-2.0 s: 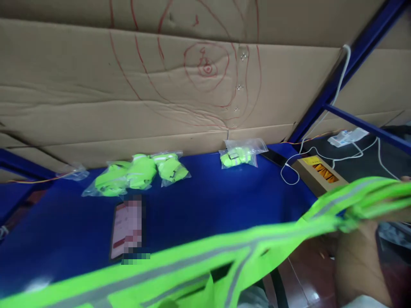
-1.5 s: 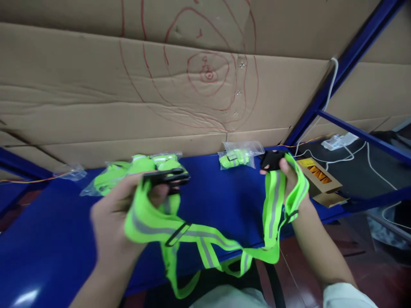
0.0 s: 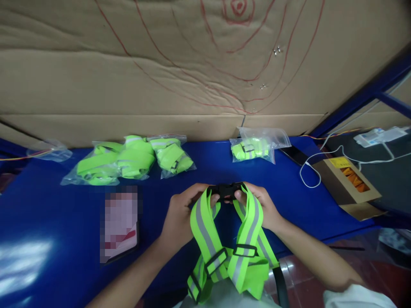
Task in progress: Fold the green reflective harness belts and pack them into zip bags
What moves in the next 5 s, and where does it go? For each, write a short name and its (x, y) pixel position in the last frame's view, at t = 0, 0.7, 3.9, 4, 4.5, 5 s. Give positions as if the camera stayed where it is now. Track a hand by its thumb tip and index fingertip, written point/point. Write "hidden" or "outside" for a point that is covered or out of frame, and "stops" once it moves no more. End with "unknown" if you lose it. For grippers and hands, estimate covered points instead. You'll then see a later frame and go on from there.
green reflective harness belt: (231, 240) (220, 246) (231, 214) (240, 216) (254, 212) (218, 224)
left hand: (217, 198)/(215, 194) (214, 194)/(215, 177) (236, 222)/(230, 197) (234, 205)/(229, 193) (227, 275)/(225, 257) (182, 244)/(207, 218)
right hand: (235, 195)/(228, 198) (265, 191)/(241, 164) (281, 174)/(278, 162) (283, 170)/(282, 160) (288, 167)/(291, 160) (297, 167)/(304, 157)

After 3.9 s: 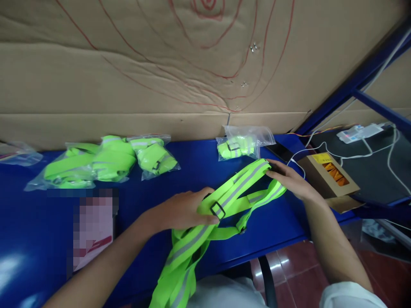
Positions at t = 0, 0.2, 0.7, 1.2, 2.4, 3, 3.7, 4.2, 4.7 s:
green reflective harness belt: (215, 214) (225, 216) (240, 211) (201, 225) (229, 193) (224, 195) (223, 194) (220, 203) (221, 200)
left hand: (218, 221)/(215, 196) (215, 204)/(214, 193) (211, 277)/(209, 258) (159, 248)/(187, 220) (226, 182)/(233, 176) (214, 191)/(215, 174) (231, 171)/(221, 154) (224, 193)/(222, 184) (205, 211)/(211, 200)
right hand: (265, 171)/(264, 160) (268, 167)/(269, 158) (274, 165)/(277, 158) (282, 164)/(289, 155) (294, 165)/(305, 157) (291, 166)/(300, 158) stops

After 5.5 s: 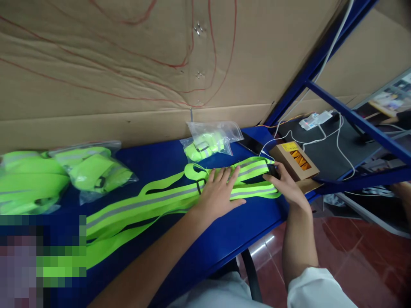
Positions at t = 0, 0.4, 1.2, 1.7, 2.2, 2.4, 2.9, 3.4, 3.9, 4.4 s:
green reflective harness belt: (177, 198) (178, 201) (177, 203) (175, 194) (169, 203) (166, 204) (169, 204) (166, 207) (162, 209) (160, 213)
left hand: (245, 199)/(238, 165) (238, 198)/(229, 176) (261, 206)/(259, 166) (237, 182)/(240, 151) (247, 202)/(245, 173) (253, 208)/(245, 175) (245, 196)/(246, 177) (243, 197)/(243, 179) (233, 201)/(231, 178) (229, 198)/(221, 177)
right hand: (263, 173)/(267, 163) (270, 178)/(265, 173) (271, 170)/(262, 171) (265, 157)/(255, 167) (260, 181)/(258, 172) (259, 180)/(260, 169) (260, 177)/(263, 167) (259, 179)/(251, 164) (248, 181)/(243, 167) (244, 178)/(246, 165)

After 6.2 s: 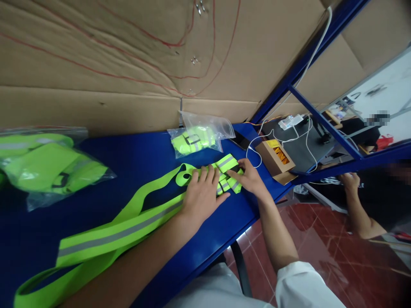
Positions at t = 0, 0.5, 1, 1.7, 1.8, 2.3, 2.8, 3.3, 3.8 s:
green reflective harness belt: (164, 210) (179, 201) (176, 199) (183, 196) (185, 196) (211, 187) (217, 185) (218, 182) (222, 183)
left hand: (229, 191)/(218, 168) (229, 192)/(222, 171) (223, 191)/(218, 176) (219, 197)/(216, 177) (221, 197)/(215, 170) (216, 196)/(209, 174) (223, 208)/(218, 182) (223, 210)/(220, 184) (226, 217)/(222, 189)
right hand: (229, 170)/(236, 164) (237, 168)/(236, 155) (227, 169)/(221, 163) (222, 173)/(223, 167) (225, 173)/(224, 168) (236, 164)/(237, 162) (235, 166)/(230, 156) (222, 171)/(225, 159) (221, 171)/(226, 160)

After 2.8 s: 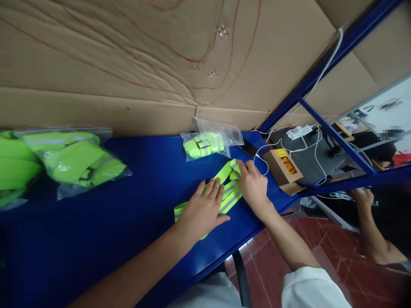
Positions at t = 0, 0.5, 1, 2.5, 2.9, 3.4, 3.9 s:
green reflective harness belt: (223, 190) (224, 187) (228, 189) (220, 196) (225, 195) (220, 198) (219, 203)
left hand: (228, 214)/(224, 187) (228, 216)/(226, 190) (230, 223)/(228, 195) (229, 220)/(235, 219) (220, 191)/(226, 182) (223, 188)/(220, 181) (214, 183)/(214, 183)
right hand: (241, 172)/(237, 162) (229, 176)/(232, 165) (227, 177)/(233, 166) (241, 209)/(215, 203) (222, 201)/(224, 172) (226, 181)/(218, 182) (218, 178)/(218, 187)

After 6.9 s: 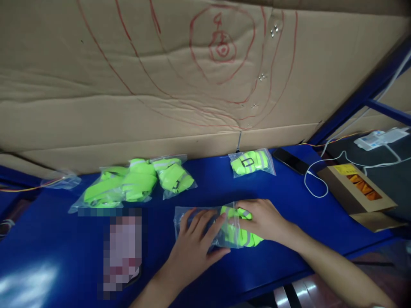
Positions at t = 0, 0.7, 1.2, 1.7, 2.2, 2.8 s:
green reflective harness belt: (240, 227) (246, 231) (236, 225) (231, 226) (222, 218) (213, 217)
clear plastic zip bag: (207, 227) (208, 223) (204, 226) (205, 227) (201, 221) (203, 218)
left hand: (229, 245)/(227, 216) (244, 256)/(237, 213) (241, 244)/(227, 206) (242, 244)/(231, 209) (236, 235)/(225, 203) (213, 221)/(221, 200)
right hand: (231, 219)/(238, 216) (240, 230)/(239, 205) (238, 209)/(236, 212) (234, 213)/(241, 210) (234, 224)/(235, 203) (230, 228)/(229, 209)

